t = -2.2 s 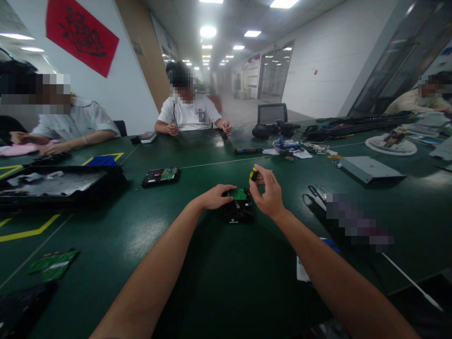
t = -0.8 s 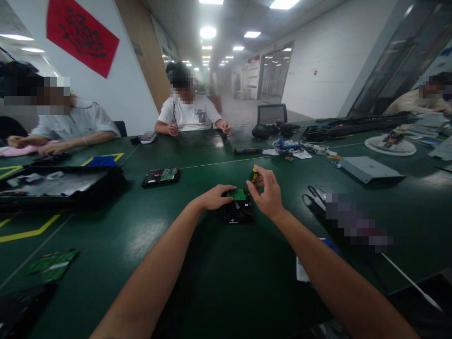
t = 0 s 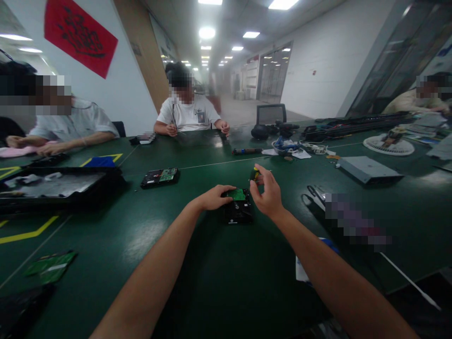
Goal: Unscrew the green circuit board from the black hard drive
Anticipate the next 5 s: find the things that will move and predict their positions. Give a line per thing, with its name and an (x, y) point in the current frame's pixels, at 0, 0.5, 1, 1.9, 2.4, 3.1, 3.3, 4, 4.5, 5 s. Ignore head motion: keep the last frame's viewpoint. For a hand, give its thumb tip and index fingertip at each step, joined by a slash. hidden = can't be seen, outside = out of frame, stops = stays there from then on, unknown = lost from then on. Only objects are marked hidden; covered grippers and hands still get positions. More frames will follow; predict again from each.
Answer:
yellow and black screwdriver: (253, 176) (253, 177) (254, 176) (253, 176) (255, 178) (254, 177) (254, 179) (275, 167) (358, 190) (358, 208)
right hand: (252, 182)/(256, 165) (252, 182)/(255, 166) (252, 182)/(255, 166) (252, 182)/(256, 163) (250, 182)/(254, 165) (250, 183)/(255, 164) (247, 183)/(252, 166) (268, 162)/(269, 157) (337, 191)/(353, 193) (339, 213)/(356, 213)

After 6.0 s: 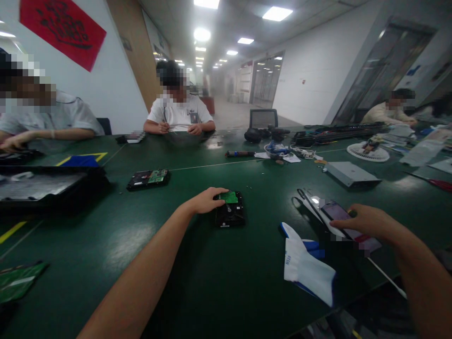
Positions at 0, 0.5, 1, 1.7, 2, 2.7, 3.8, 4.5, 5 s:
yellow and black screwdriver: (348, 212) (351, 213) (350, 213) (342, 191) (327, 189) (323, 191) (329, 168) (287, 170) (256, 163)

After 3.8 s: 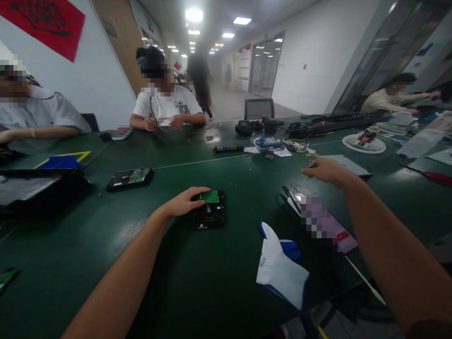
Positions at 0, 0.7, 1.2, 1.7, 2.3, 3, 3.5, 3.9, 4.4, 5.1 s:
yellow and black screwdriver: (312, 165) (260, 170) (228, 163) (220, 168) (221, 168) (224, 168) (225, 168) (223, 169) stops
right hand: (300, 169)/(305, 173) (253, 177)/(249, 174) (222, 171)/(223, 161) (214, 172)/(219, 157) (216, 174)/(220, 158) (221, 173)/(224, 157) (220, 174)/(224, 159) (218, 175)/(223, 160) (219, 174)/(224, 159) (221, 178)/(224, 163)

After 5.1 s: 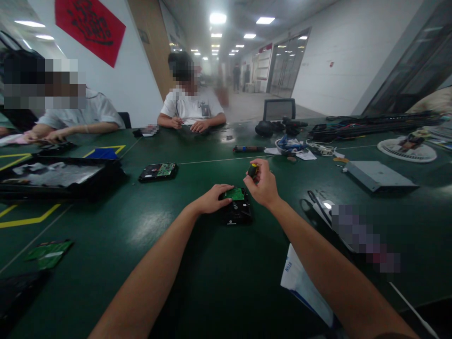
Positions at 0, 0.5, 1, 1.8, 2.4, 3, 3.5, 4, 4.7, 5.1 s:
yellow and black screwdriver: (251, 171) (252, 172) (250, 175) (244, 178) (247, 178) (245, 179) (247, 174) stops
right hand: (247, 177)/(251, 162) (247, 178)/(251, 164) (246, 181)/(248, 165) (243, 184)/(241, 170) (244, 183)/(244, 169) (241, 183)/(242, 170) (246, 177)/(244, 164) (245, 176)/(244, 164) (247, 178)/(249, 163) (247, 178)/(248, 164)

